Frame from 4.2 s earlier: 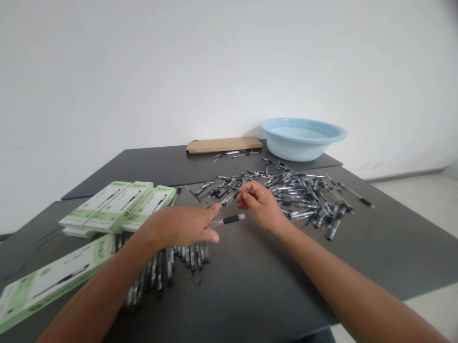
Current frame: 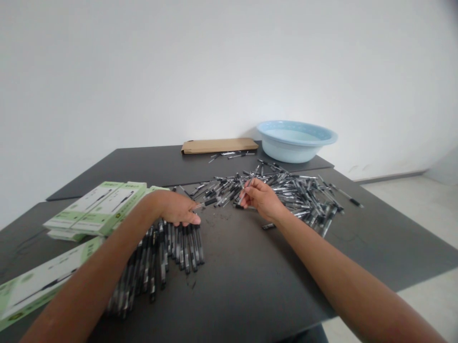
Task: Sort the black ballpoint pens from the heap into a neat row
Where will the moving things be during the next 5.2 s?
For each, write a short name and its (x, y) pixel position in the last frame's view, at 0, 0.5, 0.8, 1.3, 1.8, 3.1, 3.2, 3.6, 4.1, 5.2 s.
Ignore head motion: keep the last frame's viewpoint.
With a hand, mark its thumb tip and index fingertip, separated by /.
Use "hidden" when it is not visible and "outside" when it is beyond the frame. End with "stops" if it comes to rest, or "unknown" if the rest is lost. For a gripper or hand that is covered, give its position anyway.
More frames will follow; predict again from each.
right hand: (244, 188)/(247, 188) (244, 187)/(247, 187) (242, 189)/(245, 190) (241, 190)/(245, 192) (241, 190)/(244, 192) (241, 190)/(244, 191) (241, 191)/(243, 190) (237, 195)/(238, 192) (237, 198)/(236, 196) (233, 204)/(229, 198)

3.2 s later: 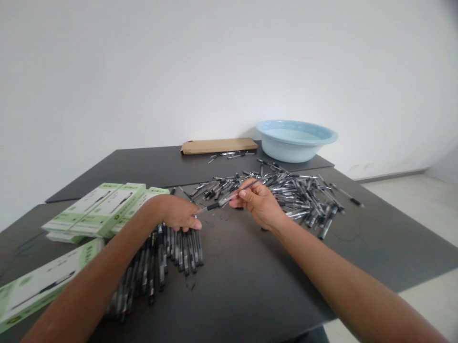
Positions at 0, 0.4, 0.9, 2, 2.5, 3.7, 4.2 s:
right hand: (240, 192)/(242, 191) (236, 196)/(238, 193) (236, 199)/(235, 197) (233, 205)/(228, 199) (231, 207)/(227, 200) (249, 186)/(250, 193) (243, 190)/(245, 194)

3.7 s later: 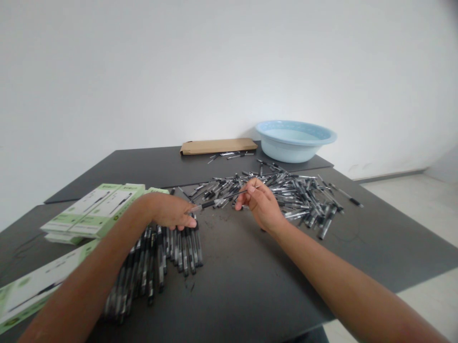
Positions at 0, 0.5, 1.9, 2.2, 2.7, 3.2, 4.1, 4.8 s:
thin black ink refill: (237, 194) (236, 195) (234, 197) (234, 194) (232, 197) (233, 198) (228, 198) (227, 199)
right hand: (248, 187)/(249, 194) (243, 191)/(244, 195) (238, 197)/(239, 194) (229, 214)/(228, 193) (238, 212)/(231, 192) (240, 212)/(232, 191) (246, 190)/(243, 192) (240, 193)/(241, 194)

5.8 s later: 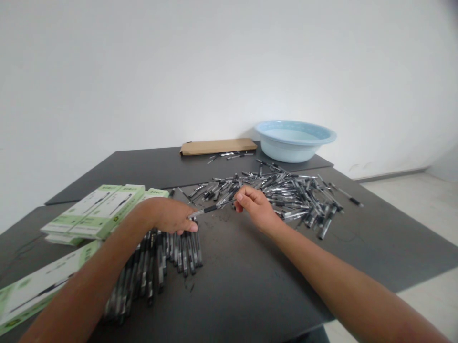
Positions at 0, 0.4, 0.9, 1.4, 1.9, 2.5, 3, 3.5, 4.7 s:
right hand: (236, 194)/(240, 206) (240, 197)/(235, 198) (237, 196)/(238, 202) (236, 201)/(237, 196) (236, 200)/(238, 202) (233, 203)/(236, 207) (232, 204)/(236, 209) (232, 208)/(233, 204) (232, 208)/(232, 205)

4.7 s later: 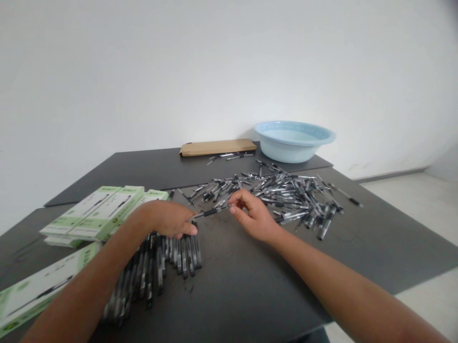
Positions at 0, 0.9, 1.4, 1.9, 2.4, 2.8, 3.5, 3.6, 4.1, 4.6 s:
left hand: (195, 231)/(184, 239) (196, 233)/(186, 240) (196, 233)/(187, 240) (195, 234)/(188, 239) (195, 234)/(189, 241) (196, 233)/(189, 239) (194, 232)/(189, 236) (194, 232)/(188, 236) (194, 235)/(192, 231) (194, 236)/(193, 230)
right hand: (231, 210)/(231, 206) (231, 210)/(230, 209) (230, 212)/(229, 209) (229, 212)/(228, 214) (229, 212)/(228, 215) (228, 214)/(227, 213) (229, 212)/(228, 211) (233, 208)/(231, 206) (270, 176)/(269, 177) (265, 181)/(264, 181)

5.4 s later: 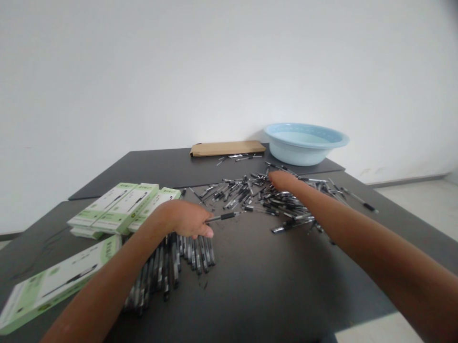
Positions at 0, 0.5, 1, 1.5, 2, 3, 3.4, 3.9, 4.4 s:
small silver pen tip cone: hidden hidden hidden hidden (250, 209) (245, 213) (244, 214) stops
left hand: (209, 234)/(208, 226) (209, 235)/(205, 232) (209, 236)/(204, 237) (209, 234)/(202, 238) (210, 234)/(203, 238) stops
right hand: (270, 186)/(269, 180) (268, 185)/(267, 179) (273, 176)/(271, 177) (261, 180)/(264, 183) (252, 208)/(252, 208) (247, 212)/(248, 212) (244, 214)/(246, 214) (245, 217)/(245, 217) (244, 219)/(246, 219)

